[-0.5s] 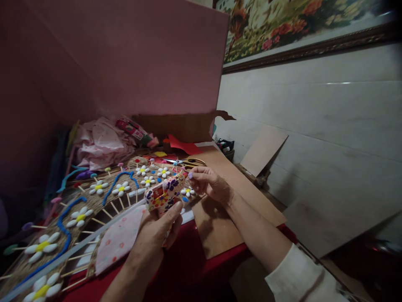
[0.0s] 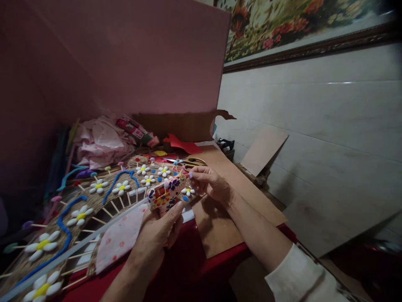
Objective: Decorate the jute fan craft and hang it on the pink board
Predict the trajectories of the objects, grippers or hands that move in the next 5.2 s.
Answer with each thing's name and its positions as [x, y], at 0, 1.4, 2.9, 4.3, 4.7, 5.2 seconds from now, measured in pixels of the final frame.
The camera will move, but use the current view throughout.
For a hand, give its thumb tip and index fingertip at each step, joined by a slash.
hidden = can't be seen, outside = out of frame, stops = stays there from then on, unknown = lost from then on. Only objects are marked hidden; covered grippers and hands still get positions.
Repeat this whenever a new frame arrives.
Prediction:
floral-patterned hot glue gun: [166, 192] [166, 193] hidden [215, 195] stops
jute fan with white daisies: [108, 217] [108, 217] [108, 217] [104, 225] [109, 217] [106, 218]
small lilac pipe-cleaner coil: [191, 175] [190, 175] [234, 147] [197, 177] [195, 176] [190, 175]
left hand: [185, 201]/[182, 213] [186, 200]/[182, 201] unknown
right hand: [193, 174]/[192, 177] [192, 175]/[192, 178] [235, 149]/[234, 148] [194, 178]/[199, 181] [190, 178]/[197, 180] [188, 176]/[193, 178]

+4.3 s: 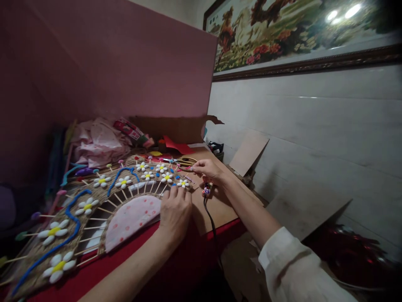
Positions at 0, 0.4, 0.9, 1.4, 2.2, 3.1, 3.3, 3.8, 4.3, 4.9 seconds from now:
left hand: [188, 198]/[189, 198] [166, 194]/[168, 197] stops

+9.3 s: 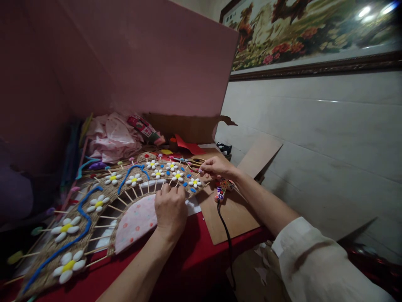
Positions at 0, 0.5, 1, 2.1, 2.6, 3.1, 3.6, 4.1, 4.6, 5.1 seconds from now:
left hand: [180, 193]/[183, 196] [180, 193]/[182, 196] [180, 193]/[182, 196] [180, 193]/[182, 196] [179, 194]/[181, 196] [180, 193]/[180, 199] [190, 194]/[187, 202] stops

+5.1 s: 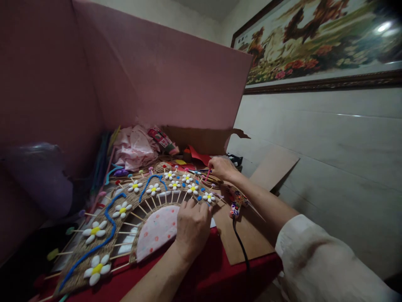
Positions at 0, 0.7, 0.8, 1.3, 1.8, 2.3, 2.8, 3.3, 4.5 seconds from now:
floral-patterned hot glue gun: [236, 202] [236, 202] [236, 202] [236, 202] [236, 202] [236, 202] [241, 203] [242, 202] [262, 190]
hot pink pipe cleaner: [209, 170] [200, 159] [192, 166] [180, 193] [179, 193] [183, 191] [184, 193] stops
left hand: [209, 208]/[206, 215] [201, 202]/[203, 199] [201, 198]/[197, 187] [185, 198]/[192, 198] [182, 193]/[187, 194] [188, 191]/[192, 192] [188, 192]/[192, 195] [190, 193]/[193, 195] [192, 191]/[194, 195]
right hand: [213, 170]/[210, 170] [211, 161]/[208, 159] [203, 175]/[202, 172] [191, 197]/[195, 193] [216, 243]/[214, 247] [234, 213]/[238, 207] [248, 212]/[244, 202] [249, 212]/[250, 206] [269, 203]/[269, 196]

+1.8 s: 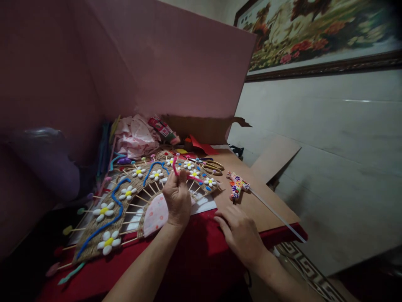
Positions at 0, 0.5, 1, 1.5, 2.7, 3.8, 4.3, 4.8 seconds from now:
floral-patterned hot glue gun: [237, 185] [237, 185] [240, 183] [242, 183] [261, 171] [254, 184] stops
hot pink pipe cleaner: [180, 173] [184, 171] [185, 173] [186, 173] [188, 172] [190, 174] [196, 162] [208, 160]
left hand: [183, 171]/[189, 174] [189, 170]/[193, 173] [189, 171]/[193, 175] [191, 172]/[194, 175] [192, 170]/[195, 176] [192, 167]/[195, 173] [190, 154]/[190, 162] [207, 158]/[203, 166]
right hand: [216, 218]/[214, 222] [234, 192]/[237, 188] [246, 192]/[244, 184] [248, 193]/[249, 188] [267, 183]/[268, 177] [207, 178]/[204, 176] [205, 161]/[208, 165] [217, 152]/[218, 154]

